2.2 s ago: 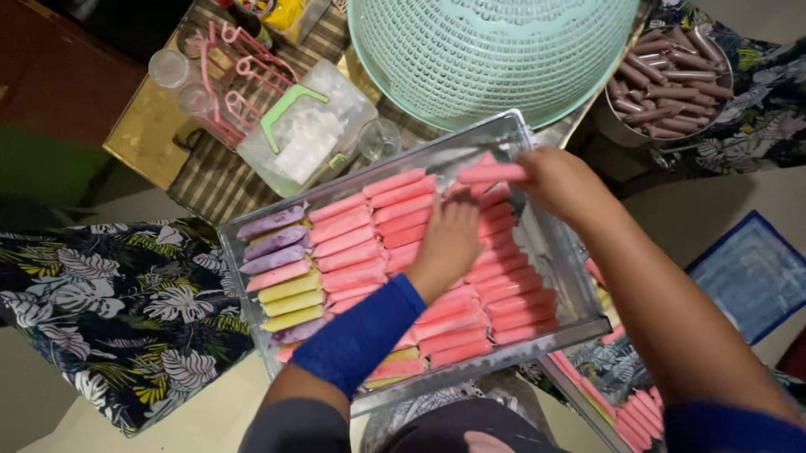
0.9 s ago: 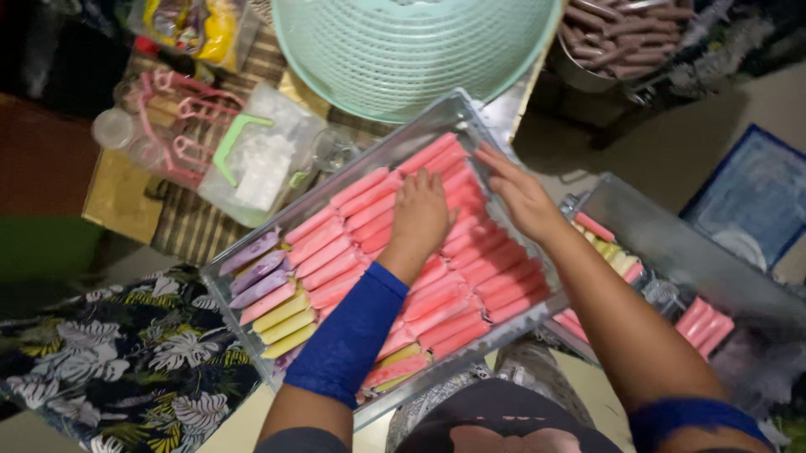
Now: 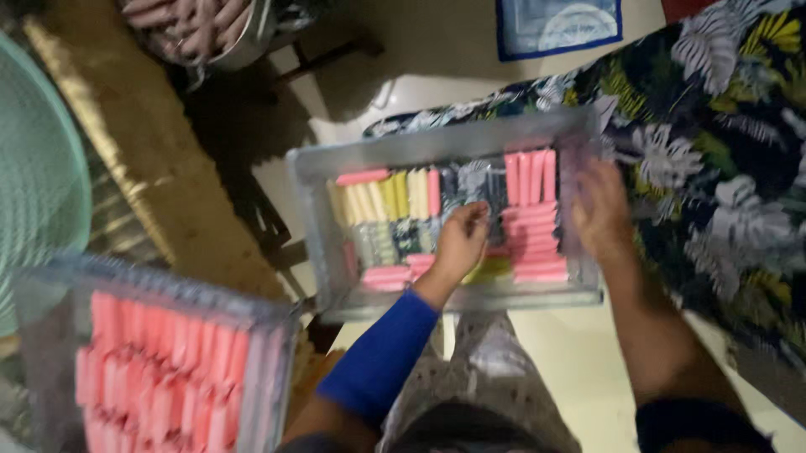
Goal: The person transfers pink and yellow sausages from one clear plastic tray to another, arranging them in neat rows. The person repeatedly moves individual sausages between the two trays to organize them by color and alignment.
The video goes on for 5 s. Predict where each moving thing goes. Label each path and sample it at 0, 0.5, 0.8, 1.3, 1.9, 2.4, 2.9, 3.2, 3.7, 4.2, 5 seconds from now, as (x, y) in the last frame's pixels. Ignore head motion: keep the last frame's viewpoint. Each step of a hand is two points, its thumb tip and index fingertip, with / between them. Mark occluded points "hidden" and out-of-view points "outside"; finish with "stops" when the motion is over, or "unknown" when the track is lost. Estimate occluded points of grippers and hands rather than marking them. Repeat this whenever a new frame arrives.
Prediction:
pink sausage-shaped ice pop: (511, 179) (506, 164) (509, 164) (515, 164) hidden hidden hidden hidden (520, 180) (482, 198) (482, 198)
left hand: (489, 213)/(487, 198) (527, 152)/(508, 155) (542, 142)/(518, 141) (524, 149)/(501, 159) (505, 149)/(507, 156) (505, 147)/(504, 156) (505, 155)/(507, 153) (487, 178)/(488, 166) (424, 102)/(406, 106) (429, 105)/(404, 109) (431, 110)/(412, 119)
right hand: (575, 198)/(580, 174) (549, 213)/(555, 205) (552, 210)/(554, 206) (552, 216)/(550, 212) (552, 214)/(553, 209) (551, 218)/(550, 214) (555, 216)/(555, 211) (545, 226)/(548, 213) (523, 203)/(546, 193) (505, 215)/(524, 209) (510, 219)/(530, 217)

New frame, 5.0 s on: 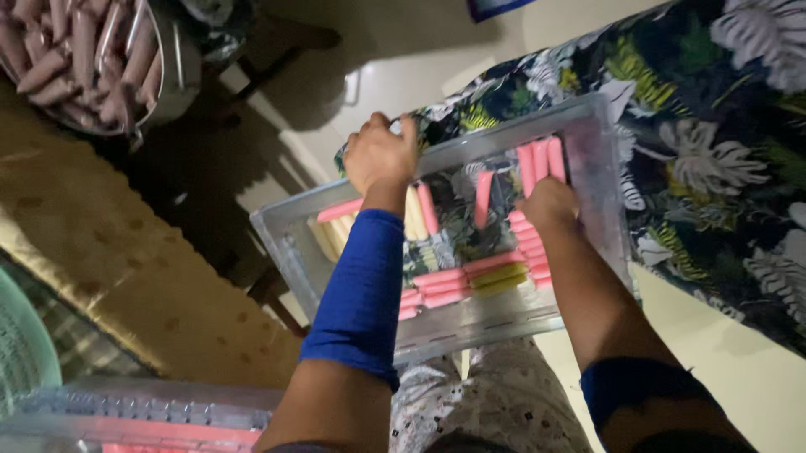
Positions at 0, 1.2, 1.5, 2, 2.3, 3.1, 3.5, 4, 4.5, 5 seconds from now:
pink sausage-shaped ice pop: (526, 169) (529, 173) (528, 173) (527, 176) (518, 183) (461, 204) stops
right hand: (517, 205)/(539, 198) (525, 201)/(549, 195) (522, 199)/(552, 190) (523, 199)/(535, 200) (520, 211)/(524, 216) (525, 203)/(545, 185) (530, 204)/(554, 191) (533, 202)/(552, 198) (533, 202)/(554, 189) (531, 203)/(551, 200)

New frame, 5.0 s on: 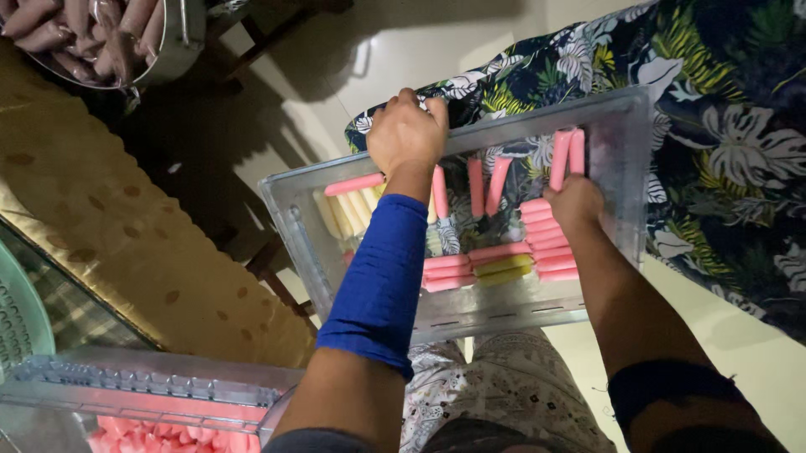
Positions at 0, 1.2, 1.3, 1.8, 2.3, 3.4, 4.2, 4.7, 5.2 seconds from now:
pink sausage-shaped ice pop: (497, 185) (497, 185) (497, 185) (497, 185) (497, 185) (497, 185) (479, 183) (485, 172) (510, 192)
pink sausage-shaped ice pop: (476, 186) (476, 186) (476, 186) (476, 186) (476, 186) (476, 186) (468, 182) (475, 178) (497, 195)
pink sausage-shaped ice pop: (559, 160) (487, 184) (486, 186) (486, 186) (486, 186) (486, 186) (474, 184) (484, 174) (507, 192)
pink sausage-shaped ice pop: (577, 155) (577, 155) (577, 155) (575, 151) (574, 147) (566, 146) (490, 180) (495, 172) (522, 186)
left hand: (427, 98)/(412, 108) (426, 98)/(409, 107) (424, 97)/(409, 105) (426, 97)/(411, 106) (418, 95)/(408, 85) (574, 133)/(562, 114) (470, 202)/(449, 184) (489, 190)/(484, 178) (519, 230)/(491, 198)
right hand: (540, 189)/(561, 187) (485, 212)/(496, 205) (497, 202)/(507, 199) (553, 144)/(560, 126) (556, 187)/(554, 168) (586, 197)/(595, 175) (489, 194)/(503, 177) (477, 178)/(479, 176) (493, 200)/(495, 179)

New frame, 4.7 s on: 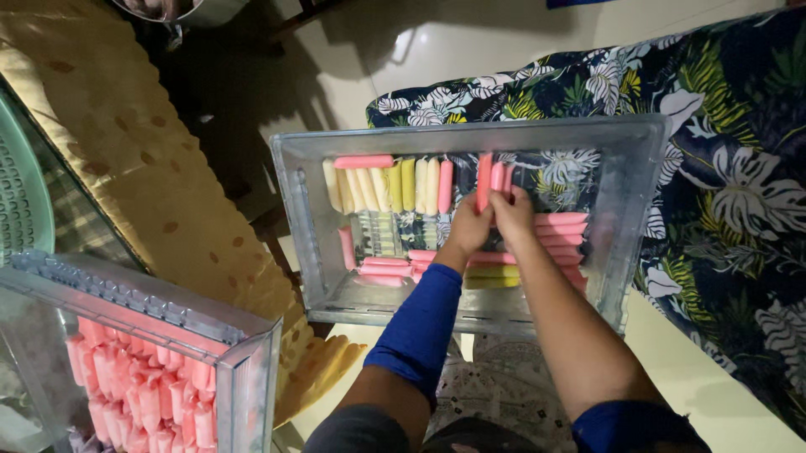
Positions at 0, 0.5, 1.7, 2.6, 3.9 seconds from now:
pink sausage-shaped ice pop: (497, 179) (517, 202) (175, 286) hidden hidden
pink sausage-shaped ice pop: (485, 181) (502, 201) (130, 320) hidden hidden
pink sausage-shaped ice pop: (495, 180) (513, 202) (179, 292) hidden hidden
pink sausage-shaped ice pop: (508, 181) (530, 199) (196, 283) hidden hidden
left hand: (497, 197)/(495, 185) (518, 242)/(497, 205) (248, 409)/(230, 390) (178, 380)/(144, 371) (449, 304)/(448, 281)
right hand: (488, 183)/(492, 183) (499, 208)/(507, 188) (204, 264)/(172, 266) (143, 297)/(138, 272) (545, 239)/(547, 203)

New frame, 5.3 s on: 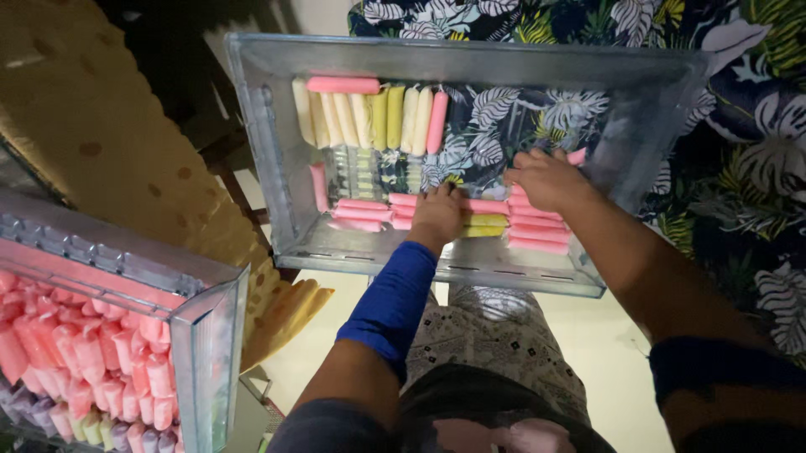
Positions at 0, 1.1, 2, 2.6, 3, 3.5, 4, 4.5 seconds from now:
bunch of pink sausage-shaped ice pops: (539, 205) (554, 201) (544, 211) (545, 211) (545, 214) (538, 222) (548, 217) (545, 216)
left hand: (469, 212)/(458, 191) (477, 204)/(467, 184) (474, 235)/(467, 221) (478, 233)/(472, 215) (477, 233)/(470, 213) (509, 236)/(503, 223) (531, 241)/(524, 230) (537, 228)/(537, 215)
right hand: (525, 185)/(508, 185) (517, 213)/(518, 202) (525, 209)/(519, 208) (528, 222)/(527, 206) (519, 229)/(522, 206) (528, 245)/(545, 217) (541, 231)/(557, 211) (535, 224)/(541, 211)

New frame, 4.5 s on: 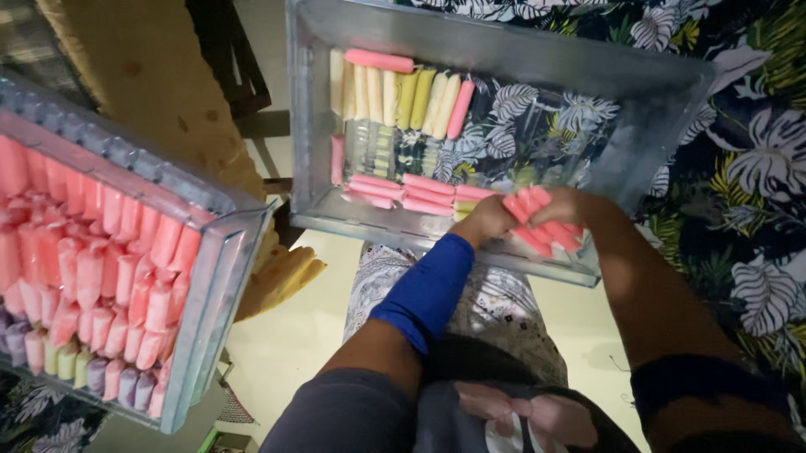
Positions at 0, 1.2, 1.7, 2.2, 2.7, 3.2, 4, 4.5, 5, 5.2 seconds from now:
bunch of pink sausage-shaped ice pops: (540, 218) (157, 219) (210, 148) (181, 151) (171, 135) (172, 128) (157, 125) (171, 128) (171, 119) (159, 114)
left hand: (534, 226)/(534, 215) (219, 218)/(197, 195) (262, 150)/(227, 132) (255, 216)/(214, 182) (186, 206)/(176, 198) (226, 199)/(201, 184) (111, 148)/(110, 141) (167, 165)/(153, 149) (219, 173)/(154, 131) (227, 179)/(145, 133)
right hand: (530, 225)/(535, 216) (143, 282)/(133, 254) (213, 199)/(204, 178) (206, 185)/(167, 142) (192, 98)/(176, 70) (211, 99)/(207, 71) (225, 113)/(211, 89) (214, 121)/(200, 76) (217, 148)/(180, 75) (192, 124)/(159, 56)

